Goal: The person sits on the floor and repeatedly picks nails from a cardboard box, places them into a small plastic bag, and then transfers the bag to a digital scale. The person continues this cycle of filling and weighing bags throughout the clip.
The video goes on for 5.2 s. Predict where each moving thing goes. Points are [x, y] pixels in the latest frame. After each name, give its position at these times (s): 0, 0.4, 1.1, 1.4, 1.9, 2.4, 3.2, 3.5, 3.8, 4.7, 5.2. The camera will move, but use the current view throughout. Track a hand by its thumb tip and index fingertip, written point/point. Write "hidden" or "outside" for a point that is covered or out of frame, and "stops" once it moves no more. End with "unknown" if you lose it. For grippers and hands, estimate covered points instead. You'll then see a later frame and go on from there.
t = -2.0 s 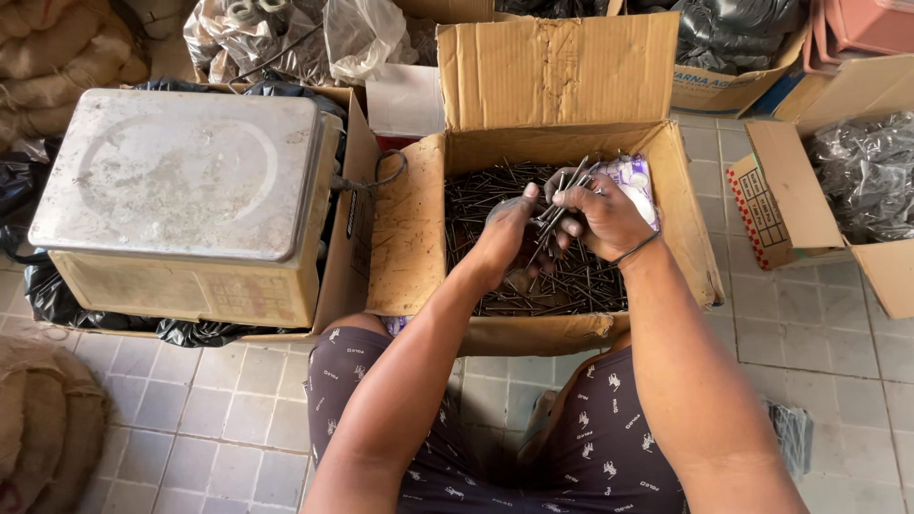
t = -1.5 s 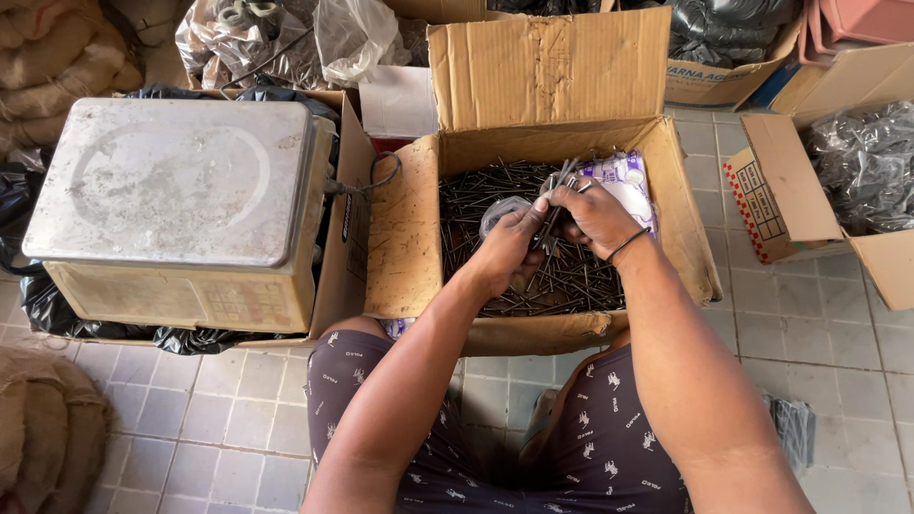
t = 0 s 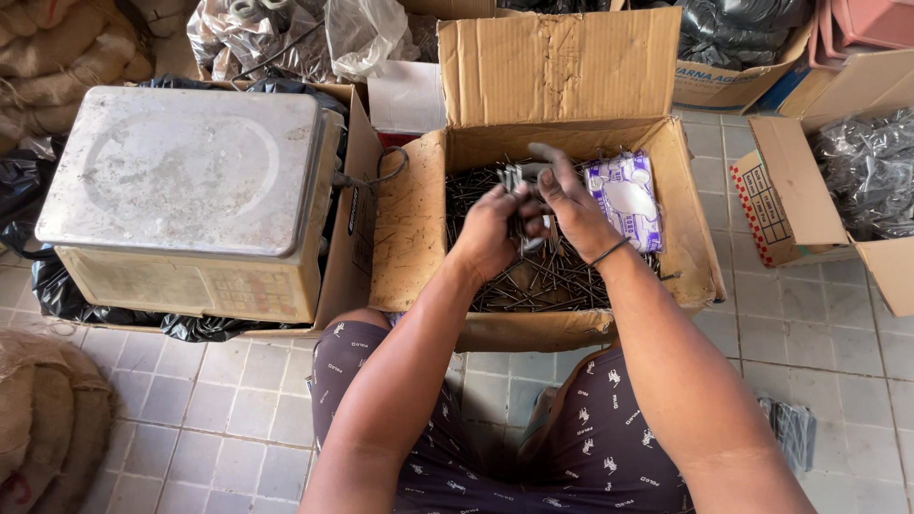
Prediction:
bunch of metal nails: [517, 206] [488, 188] [500, 178] [496, 180] [512, 181] [539, 169] hidden hidden hidden hidden hidden
small clear plastic bag: [528, 236] [528, 236] [528, 236] [528, 236] [528, 236] [528, 236] [510, 232] [503, 222] [502, 226] [529, 214] [535, 213]
left hand: [528, 184]/[530, 185] [482, 159]/[492, 164] [496, 164]/[509, 151] [498, 167]/[515, 159] [507, 167]/[518, 177] [530, 182]/[533, 160] [517, 204]/[507, 213] [504, 212]/[500, 207] [508, 208]/[500, 205] [505, 216]/[497, 205] [522, 201]/[502, 190]
right hand: [528, 180]/[520, 169] [501, 232]/[521, 179] [500, 197]/[505, 188] [501, 198]/[506, 182] [538, 170]/[536, 181] [566, 155]/[562, 162] [531, 214]/[524, 208] [531, 219]/[525, 231] [527, 236]/[521, 236] [564, 245]/[584, 231] [595, 286]/[594, 280]

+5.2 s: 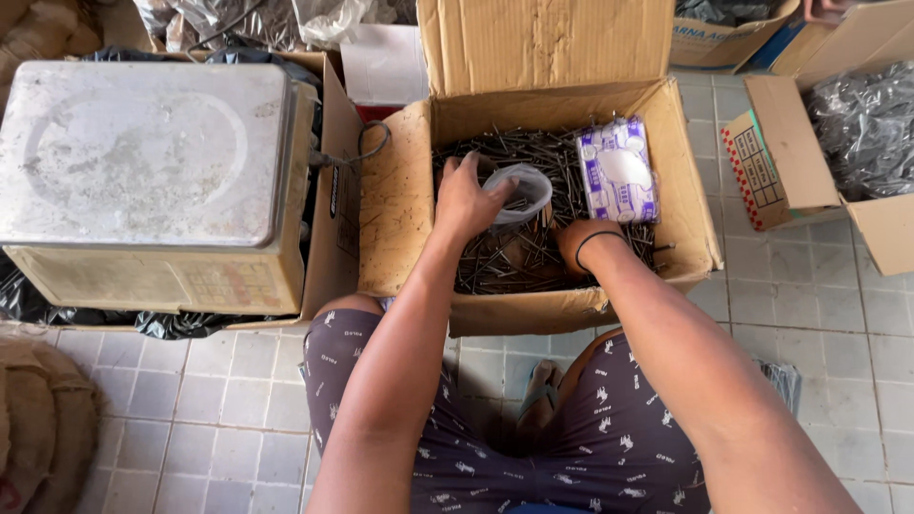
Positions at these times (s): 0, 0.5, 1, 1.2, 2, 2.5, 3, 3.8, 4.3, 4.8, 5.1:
bunch of metal nails: hidden hidden [575, 208] [588, 200] [573, 184] [551, 165] [530, 155] [514, 152] [519, 196] [508, 206] [478, 184]
small clear plastic bag: [518, 194] [506, 198] [502, 211] stops
left hand: [504, 175]/[483, 163] [502, 175]/[487, 166] [494, 155]/[490, 148] [508, 152]/[504, 144] [554, 192]/[564, 185] [536, 177]/[538, 170] [512, 170]/[522, 177] [502, 150]/[521, 170] [527, 160]/[543, 175] [518, 165]/[530, 167] [488, 137]/[491, 151]
right hand: [582, 258]/[581, 253] [585, 254]/[582, 254] [580, 219]/[592, 215] [587, 206]/[601, 203] [563, 189]/[569, 188] [536, 166]/[551, 147] [520, 164]/[544, 141] [509, 151]/[526, 118] [516, 138]/[512, 139] [508, 156]/[484, 145] [486, 282]/[489, 131]

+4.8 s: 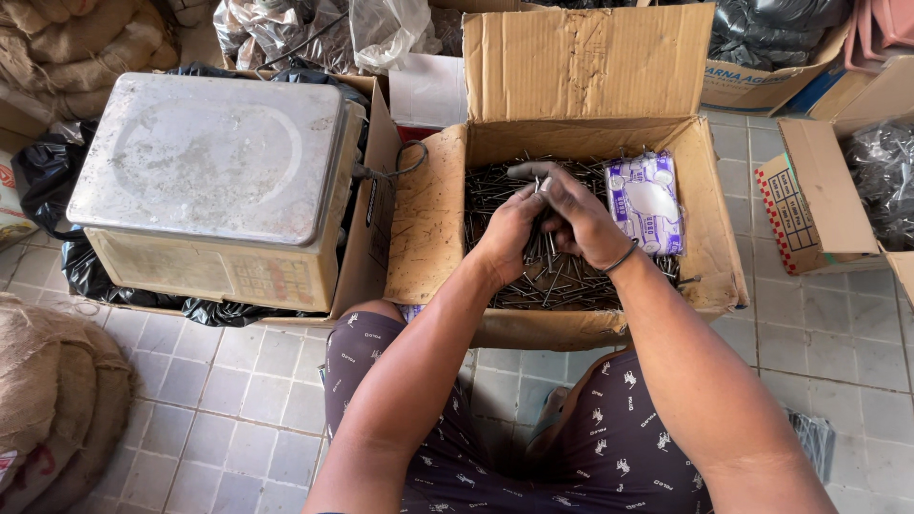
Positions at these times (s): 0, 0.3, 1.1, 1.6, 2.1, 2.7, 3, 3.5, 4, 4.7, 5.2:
bunch of metal nails: [541, 226] [514, 204] [519, 222] [523, 227] [514, 185] [536, 186] [540, 184] [547, 177] [550, 185] [559, 184] [521, 200]
left hand: [553, 189]/[565, 191] [527, 161]/[528, 174] [534, 186]/[532, 198] [539, 193]/[535, 202] [500, 145]/[516, 144] [531, 160]/[553, 154] [530, 156]/[544, 160] [550, 158]/[568, 161] [539, 177]/[551, 174] [478, 145]/[527, 132] [485, 151]/[510, 158]
right hand: [545, 177]/[523, 168] [514, 295]/[529, 155] [514, 286]/[516, 165] [518, 267]/[516, 174] [508, 209]/[510, 198] [559, 168]/[558, 187] [561, 170]/[565, 177] [571, 162]/[574, 180] [578, 154]/[564, 170] [595, 155]/[593, 177] [558, 171]/[551, 189]

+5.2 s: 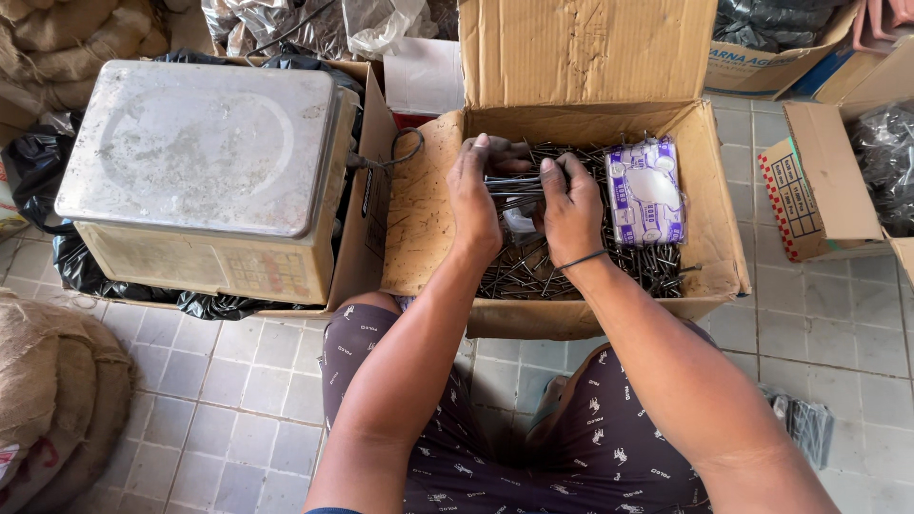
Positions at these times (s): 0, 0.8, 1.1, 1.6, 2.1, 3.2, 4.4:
bunch of metal nails: [517, 187] [555, 180] [552, 176] [558, 175] [562, 184] [541, 204] hidden
small clear plastic bag: [521, 218] [521, 218] [521, 218] [521, 218] [537, 209] [516, 218] [534, 226]
left hand: [480, 137]/[505, 144] [551, 191]/[541, 206] [541, 189]/[533, 185] [552, 189]/[543, 173] [530, 208]/[499, 193] [521, 202]/[513, 185] [525, 229]/[506, 205]
right hand: [555, 157]/[548, 176] [572, 140]/[574, 151] [563, 154]/[562, 168] [568, 153]/[569, 158] [565, 175]/[567, 171] [538, 212]/[533, 199] [574, 186]/[587, 185]

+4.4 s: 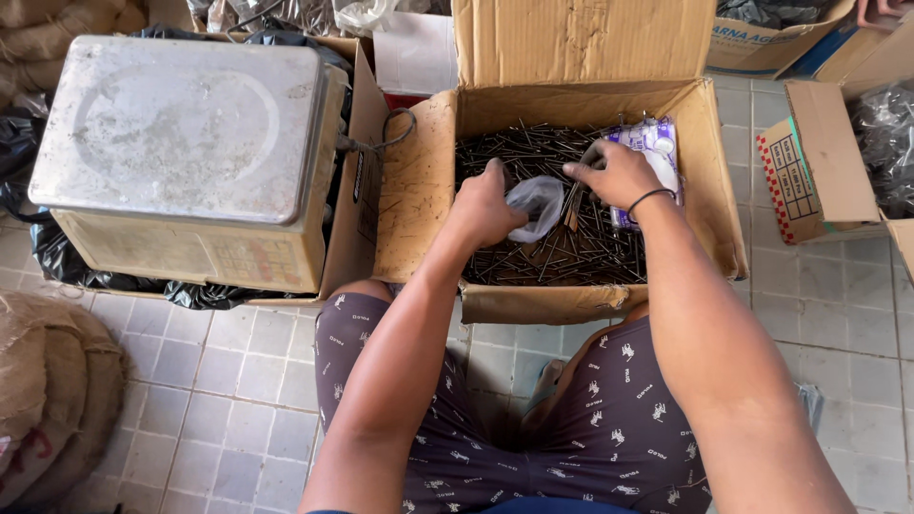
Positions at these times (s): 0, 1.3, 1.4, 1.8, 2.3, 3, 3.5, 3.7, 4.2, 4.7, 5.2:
bunch of metal nails: [584, 167] hidden hidden [590, 147] [592, 142] [576, 145] [564, 145] [554, 146] [541, 173] [533, 142] [526, 200]
left hand: [524, 211]/[504, 186] [505, 190]/[498, 170] [515, 194]/[500, 171] [535, 183]/[514, 163] [519, 149]/[508, 137] [563, 144]/[577, 169] [563, 154]/[568, 172] [558, 152]/[561, 168] [556, 166]/[558, 172] [541, 153]/[547, 155] [541, 171]/[553, 171]
right hand: [574, 166]/[587, 165] [563, 188]/[558, 183] [558, 187]/[556, 179] [582, 159]/[583, 158] [586, 137]/[583, 128] [558, 134]/[571, 124] [571, 91]/[551, 102] [566, 102]/[545, 100] [544, 102]/[530, 127] [533, 117]/[546, 100] [522, 140]/[511, 148]

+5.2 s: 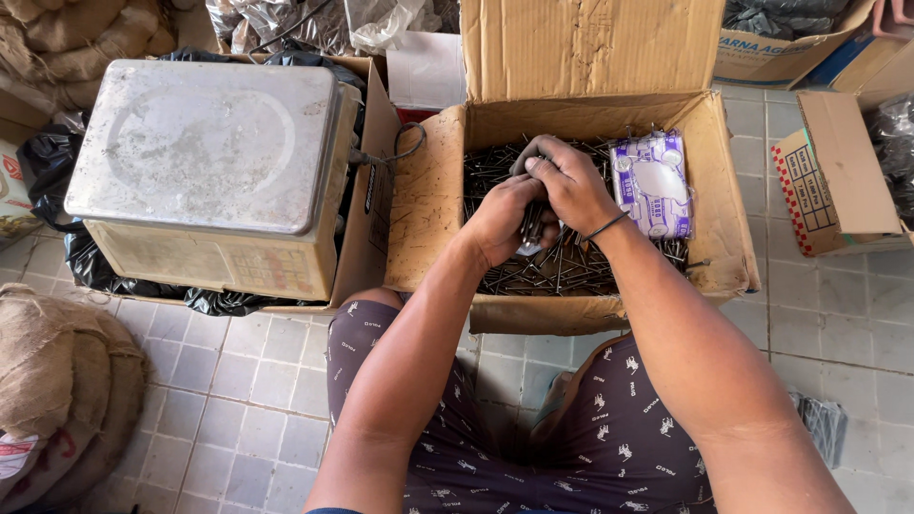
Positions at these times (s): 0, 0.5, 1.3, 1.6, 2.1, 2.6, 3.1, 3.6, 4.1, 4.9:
bunch of metal nails: [531, 214] [502, 176] [515, 180] [517, 186] [523, 183] [514, 201] [515, 208] [542, 178] [544, 178] [555, 176]
left hand: [546, 187]/[558, 186] [513, 146]/[518, 164] [535, 157]/[535, 167] [534, 164]/[536, 170] [540, 170]/[542, 171] [527, 174]/[535, 178] [532, 177]/[535, 179] [542, 196]/[542, 176] [539, 192]/[550, 156] [554, 201]/[548, 210]
right hand: [527, 157]/[517, 165] [518, 250]/[530, 111] [505, 246]/[507, 138] [506, 259]/[503, 127] [519, 256]/[517, 122] [514, 275]/[502, 147] [509, 271]/[497, 155] [524, 157]/[528, 156] [534, 163]/[543, 171] [555, 144]/[558, 158]

